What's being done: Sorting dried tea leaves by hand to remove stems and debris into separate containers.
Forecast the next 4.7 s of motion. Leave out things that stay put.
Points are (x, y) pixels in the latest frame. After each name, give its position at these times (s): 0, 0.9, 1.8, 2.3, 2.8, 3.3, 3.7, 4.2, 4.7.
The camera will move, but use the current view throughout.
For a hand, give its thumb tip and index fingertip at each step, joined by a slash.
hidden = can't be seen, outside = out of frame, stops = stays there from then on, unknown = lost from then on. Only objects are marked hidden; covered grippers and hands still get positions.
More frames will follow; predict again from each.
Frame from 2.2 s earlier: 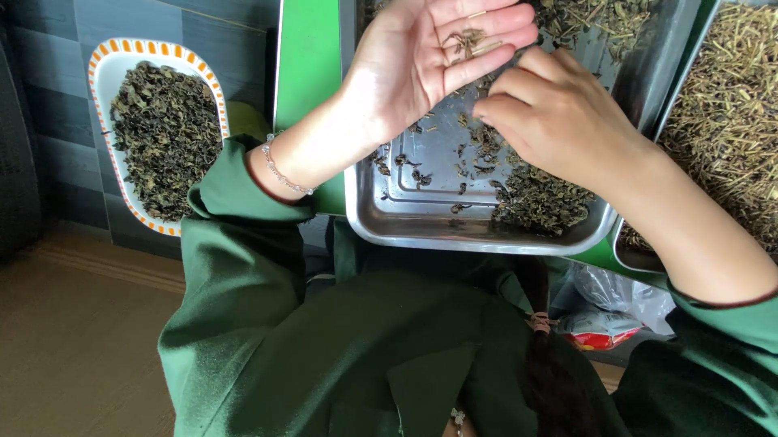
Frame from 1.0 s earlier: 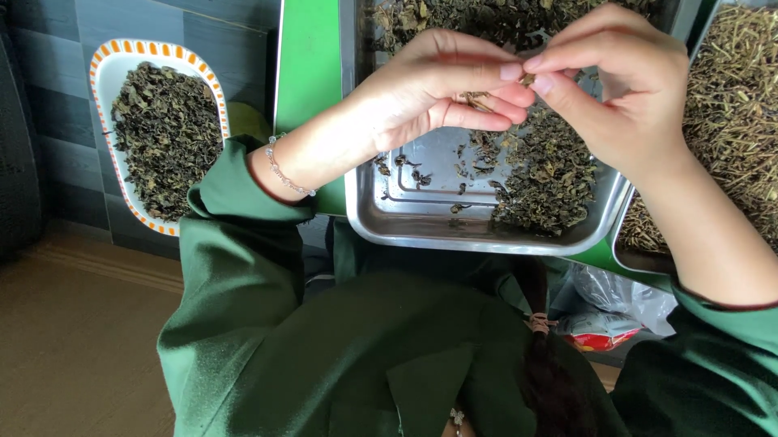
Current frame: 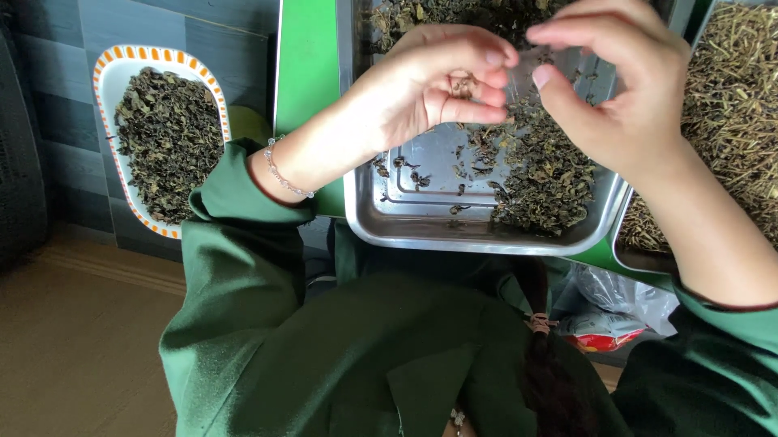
small bunch of tea stems: (462, 86) (452, 45) (427, 19) (436, 30) (442, 33) (478, 48) (670, 144) (752, 175) hidden
left hand: (495, 66)/(514, 61) outside/(516, 5) outside outside outside outside/(536, 3) (704, 76)/(756, 134) outside outside
right hand: (543, 55)/(535, 34) (500, 143)/(498, 137) (471, 108)/(472, 89) (450, 118)/(446, 106) (466, 110)/(472, 111) (584, 76)/(579, 75) (752, 152)/(732, 128) (769, 164)/outside outside

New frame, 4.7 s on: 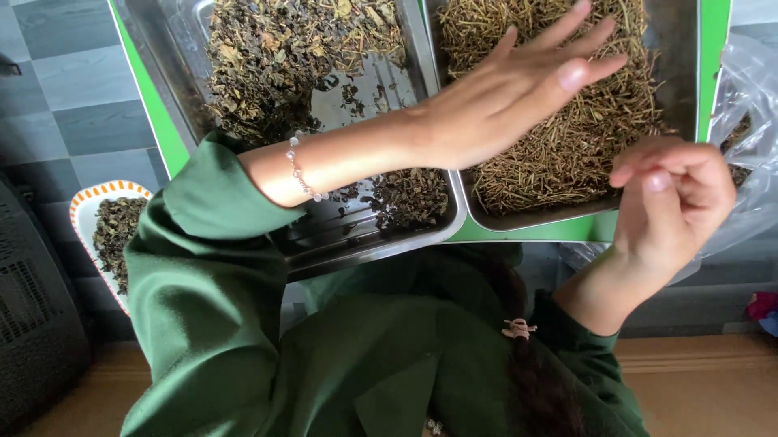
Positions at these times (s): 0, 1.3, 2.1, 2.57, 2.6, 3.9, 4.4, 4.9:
left hand: (575, 77)/(629, 54) (291, 131)/(286, 142) (309, 148)/(291, 143) (291, 128)/(280, 136) (287, 126)/(277, 135) (295, 121)/(288, 121) (284, 126)/(286, 126) (278, 125)/(272, 121)
right hand: (650, 167)/(650, 168) (338, 135)/(324, 134) (367, 140)/(356, 140) (522, 54)/(502, 52) (520, 57)/(502, 53) (251, 352)/(263, 319) (307, 407)/(336, 384) (353, 141)/(362, 142)

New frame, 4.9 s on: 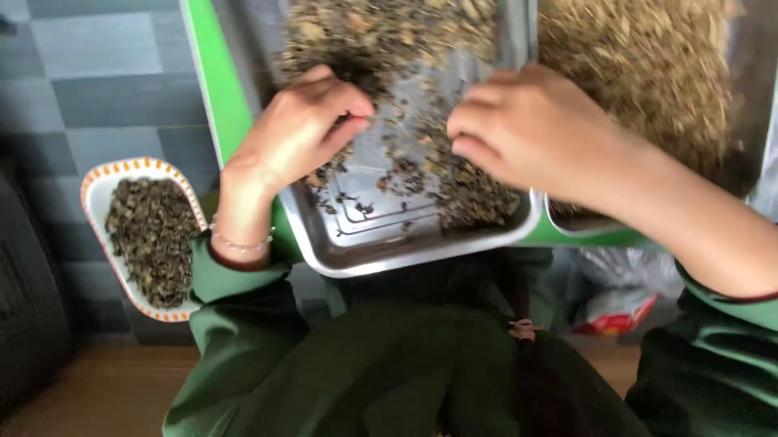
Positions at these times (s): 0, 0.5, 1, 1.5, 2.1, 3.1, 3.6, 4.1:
left hand: (368, 121)/(365, 117) (377, 134)/(371, 111) (378, 129)/(375, 116) (379, 130)/(379, 114) (365, 117)/(392, 111) (359, 116)/(363, 118) (353, 122)/(363, 117) (360, 123)/(358, 127)
right hand: (454, 140)/(458, 141) (433, 108)/(428, 106) (440, 87)/(428, 84) (513, 71)/(506, 61) (512, 78)/(526, 62) (473, 99)/(484, 101) (536, 89)/(545, 80) (405, 125)/(407, 114)

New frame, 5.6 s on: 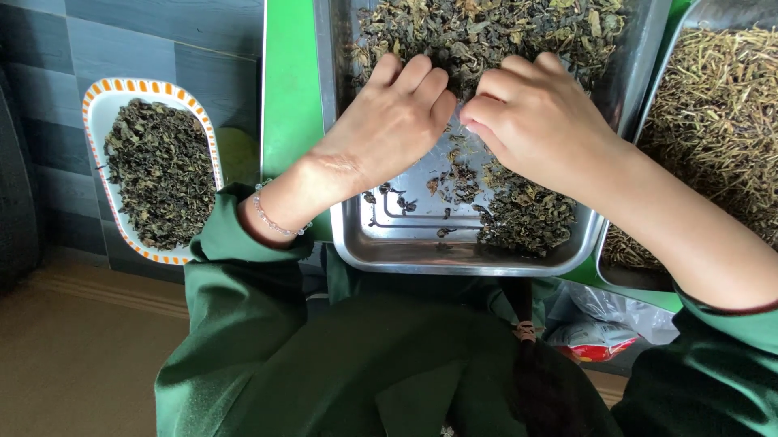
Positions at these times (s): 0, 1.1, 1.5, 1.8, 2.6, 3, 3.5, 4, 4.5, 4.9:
left hand: (428, 103)/(430, 108) (425, 99)/(414, 109) (459, 135)/(439, 119) (471, 111)/(462, 99) (436, 61)/(412, 85) (441, 64)/(413, 84) (448, 108)/(437, 112) (431, 115)/(424, 116) (435, 117)/(430, 119) (400, 107)/(424, 108)
right hand: (473, 121)/(475, 119) (456, 138)/(461, 136) (460, 116)/(467, 119) (470, 96)/(472, 105) (459, 112)/(454, 104) (471, 105)/(466, 105) (501, 87)/(498, 72) (496, 90)/(493, 82) (483, 101)/(485, 97) (473, 114)/(471, 106)

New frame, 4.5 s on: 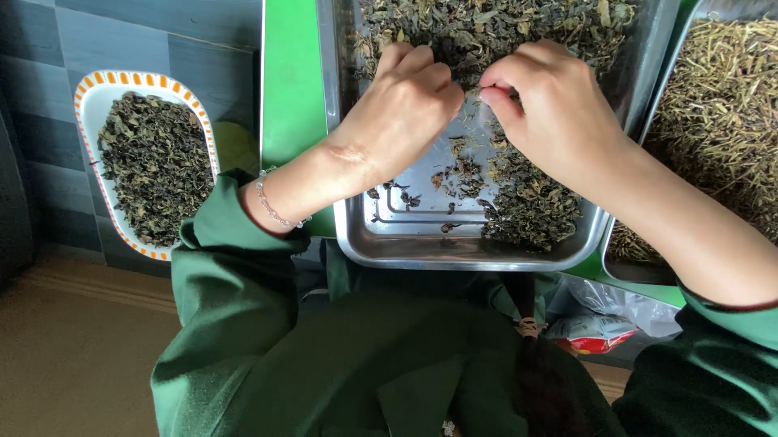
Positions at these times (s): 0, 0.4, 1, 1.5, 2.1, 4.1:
left hand: (438, 109)/(434, 111) (403, 99)/(427, 100) (433, 96)/(434, 97) (413, 71)/(431, 87) (467, 95)/(456, 94) (513, 20)/(502, 48)
right hand: (487, 93)/(490, 89) (477, 106)/(476, 98) (505, 87)/(493, 70) (502, 112)/(489, 108) (596, 112)/(586, 152) (703, 226)/(710, 208)

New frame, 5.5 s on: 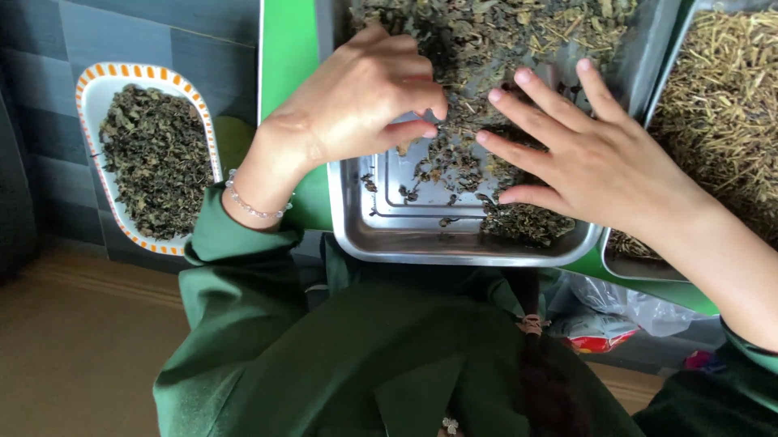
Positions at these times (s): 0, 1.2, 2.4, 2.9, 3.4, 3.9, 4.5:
left hand: (432, 132)/(427, 116) (439, 96)/(447, 109) (437, 142)/(416, 136) (459, 135)/(442, 124) (450, 120)/(449, 128) (472, 111)/(466, 121) (513, 127)/(484, 129)
right hand: (507, 201)/(479, 130) (493, 179)/(487, 115) (466, 181)/(471, 157) (492, 135)/(502, 133) (486, 137)/(505, 142) (494, 125)/(508, 140) (507, 122)/(515, 122)

